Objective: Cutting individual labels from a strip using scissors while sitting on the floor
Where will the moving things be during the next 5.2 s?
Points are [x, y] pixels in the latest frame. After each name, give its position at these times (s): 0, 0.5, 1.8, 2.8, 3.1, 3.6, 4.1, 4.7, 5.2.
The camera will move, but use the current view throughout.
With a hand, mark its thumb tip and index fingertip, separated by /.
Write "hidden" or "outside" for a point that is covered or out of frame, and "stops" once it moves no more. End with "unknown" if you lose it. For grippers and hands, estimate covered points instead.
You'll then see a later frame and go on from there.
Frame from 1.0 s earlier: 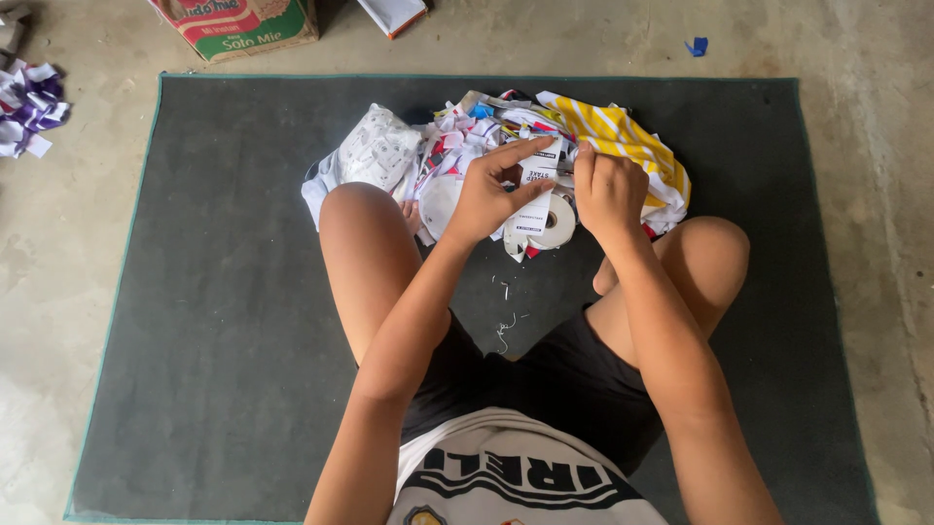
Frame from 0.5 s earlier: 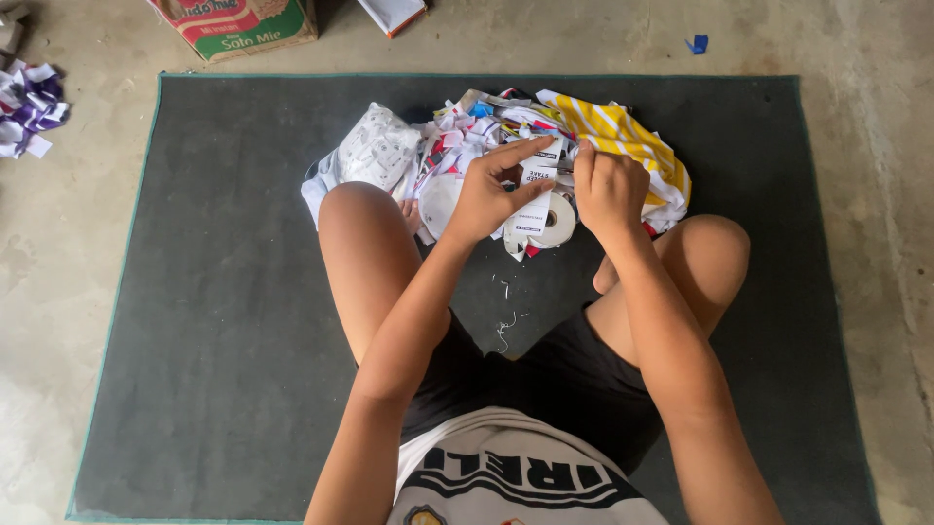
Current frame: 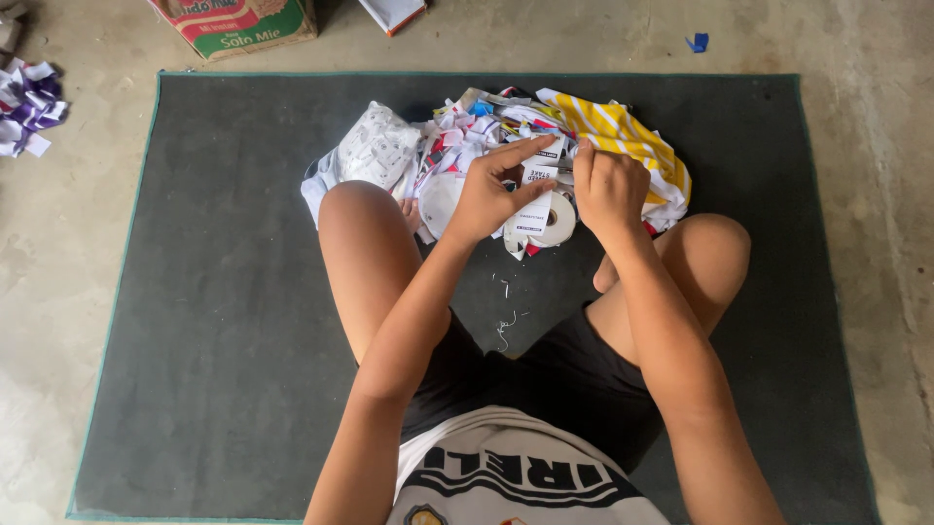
small black thread snips: [569, 163] [566, 165] [614, 144] [645, 79] [638, 82] [619, 98] [619, 100] [612, 143] [584, 161]
white printed label strip: [539, 181] [540, 181] [563, 155] [577, 118] [576, 132] [564, 149] [564, 174] [544, 180] [545, 178]
left hand: [554, 185]/[550, 137] [555, 186]/[553, 138] [560, 205]/[564, 160] [479, 182]/[473, 165] [490, 182]/[482, 167] [555, 170]/[534, 112] [565, 190]/[552, 122] [547, 176]/[545, 143] [551, 178]/[549, 127]
right hand: [588, 138]/[586, 172] [584, 139]/[584, 175] [616, 111]/[570, 114] [604, 88]/[595, 98] [593, 101]/[590, 100] [573, 123]/[565, 120] [578, 122]/[568, 114] [580, 150]/[599, 151] [588, 156]/[592, 108]

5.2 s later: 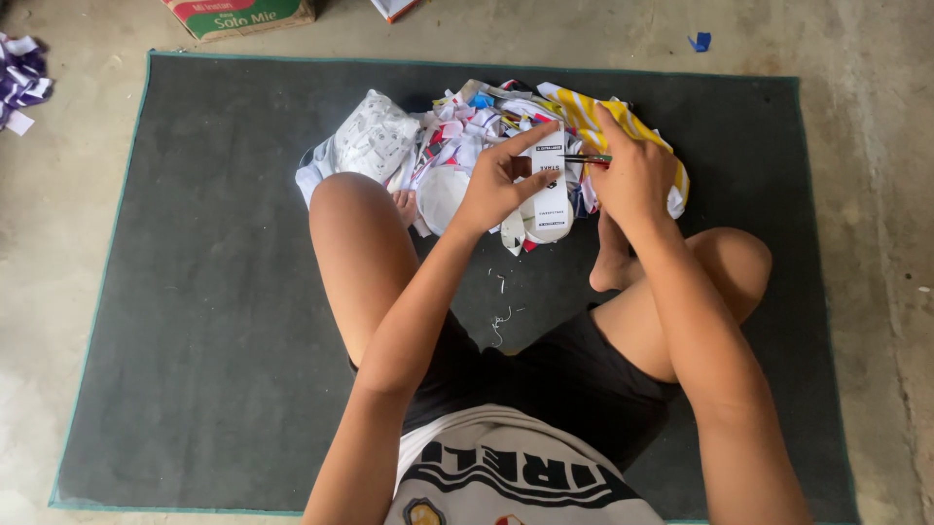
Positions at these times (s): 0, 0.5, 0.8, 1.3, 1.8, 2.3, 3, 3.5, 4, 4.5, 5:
small black thread snips: [587, 159] [572, 160] [574, 159] [573, 161] [572, 161] [571, 160] [570, 162] [569, 163] [568, 164] [616, 130] [625, 125]
white printed label strip: [549, 175] [546, 175] [546, 175] [545, 176] [546, 177] [546, 177] [548, 178] [548, 180] [549, 181] [535, 153] [584, 149]
single white cut label: hidden hidden hidden hidden hidden hidden hidden hidden hidden [538, 192] [517, 197]
left hand: [555, 176]/[554, 124] [551, 175]/[551, 124] [552, 176]/[552, 125] [551, 175]/[551, 125] [551, 176]/[551, 125] [552, 178]/[552, 127] [554, 180]/[555, 128] [555, 181]/[556, 129] [557, 182]/[560, 129] [542, 171]/[538, 117] [510, 177]/[527, 135]
right hand: [591, 154]/[598, 105] [582, 149]/[572, 119] [585, 150]/[572, 121] [587, 150]/[573, 125] [586, 151]/[574, 129] [583, 151]/[573, 142] [584, 152]/[582, 158] [585, 156]/[577, 152] [583, 160]/[582, 166] [578, 148]/[584, 106] [589, 128]/[581, 123]

